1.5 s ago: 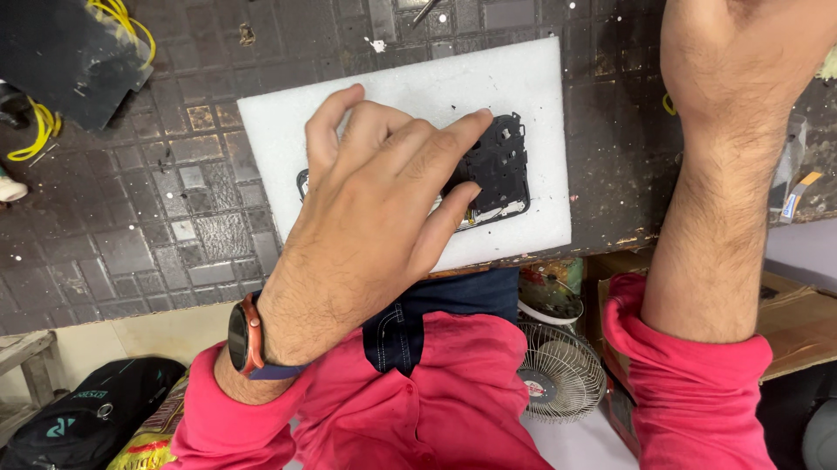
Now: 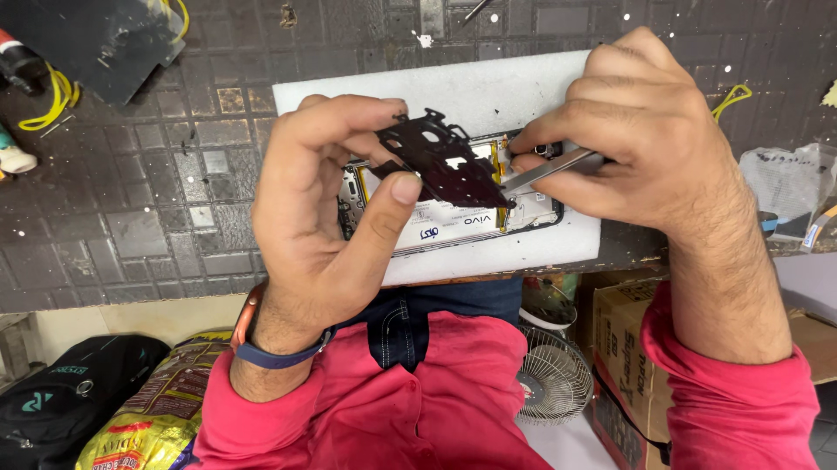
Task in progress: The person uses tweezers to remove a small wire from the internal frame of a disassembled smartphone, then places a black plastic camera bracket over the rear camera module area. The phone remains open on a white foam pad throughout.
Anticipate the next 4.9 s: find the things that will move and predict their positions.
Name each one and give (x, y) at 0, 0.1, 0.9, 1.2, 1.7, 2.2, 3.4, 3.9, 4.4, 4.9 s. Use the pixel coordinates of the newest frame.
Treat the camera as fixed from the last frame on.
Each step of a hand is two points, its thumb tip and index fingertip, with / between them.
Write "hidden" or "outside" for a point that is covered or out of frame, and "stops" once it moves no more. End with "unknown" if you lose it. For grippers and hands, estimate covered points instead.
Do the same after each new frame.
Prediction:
black plastic camera bracket: (442, 159) (440, 159) (446, 163) (455, 159) (505, 168) (531, 176) (538, 177) stops
left hand: (413, 175)/(384, 118) (411, 176)/(382, 113) (418, 180)/(386, 115) (424, 180)/(393, 112) (468, 196)/(474, 113) (501, 190)/(505, 125) (513, 193)/(508, 137) (542, 208)/(532, 131) (544, 198)/(543, 134) (547, 199)/(546, 139)
right hand: (529, 167)/(533, 143) (526, 165)/(532, 142) (539, 160)/(533, 142) (568, 140)/(561, 130) (718, 25)/(706, 58) (704, 32)/(709, 82) (719, 42)/(712, 102) (720, 45)/(720, 109) (726, 50)/(711, 97) (721, 53)/(708, 98)

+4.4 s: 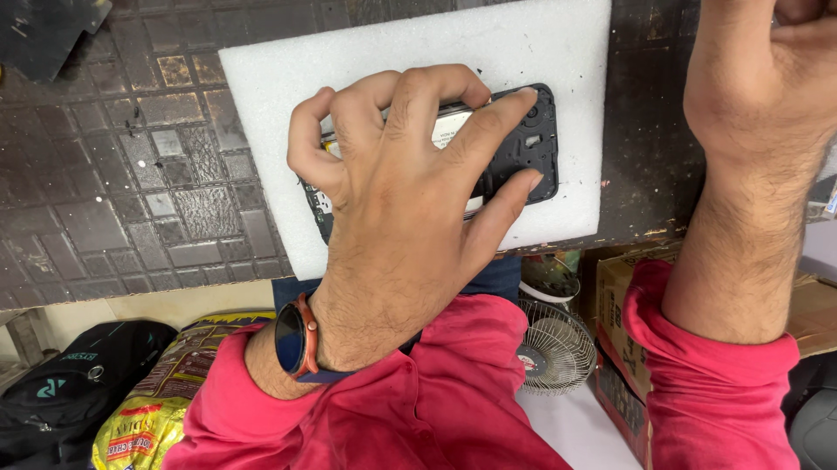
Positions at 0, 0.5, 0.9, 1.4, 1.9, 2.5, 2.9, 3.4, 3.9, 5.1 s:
metal tweezers: hidden hidden hidden hidden hidden (651, 6) (650, 7) (637, 41) (584, 73) (606, 128)
left hand: (528, 176)/(523, 101) (532, 177)/(527, 107) (546, 176)/(516, 111) (551, 167)/(550, 102) (551, 179)/(552, 115) (553, 184)/(526, 92) (550, 181)/(525, 94) (555, 181)/(525, 98) (551, 183)/(519, 147) (534, 176)/(514, 144)
right hand: outside/(728, 46) outside/(724, 47) outside/(722, 47) outside/(724, 58) outside/(729, 44) (636, 11)/(634, 20) (639, 11)/(628, 17) (586, 110)/(620, 71) (582, 157)/(605, 98) (573, 177)/(593, 146)

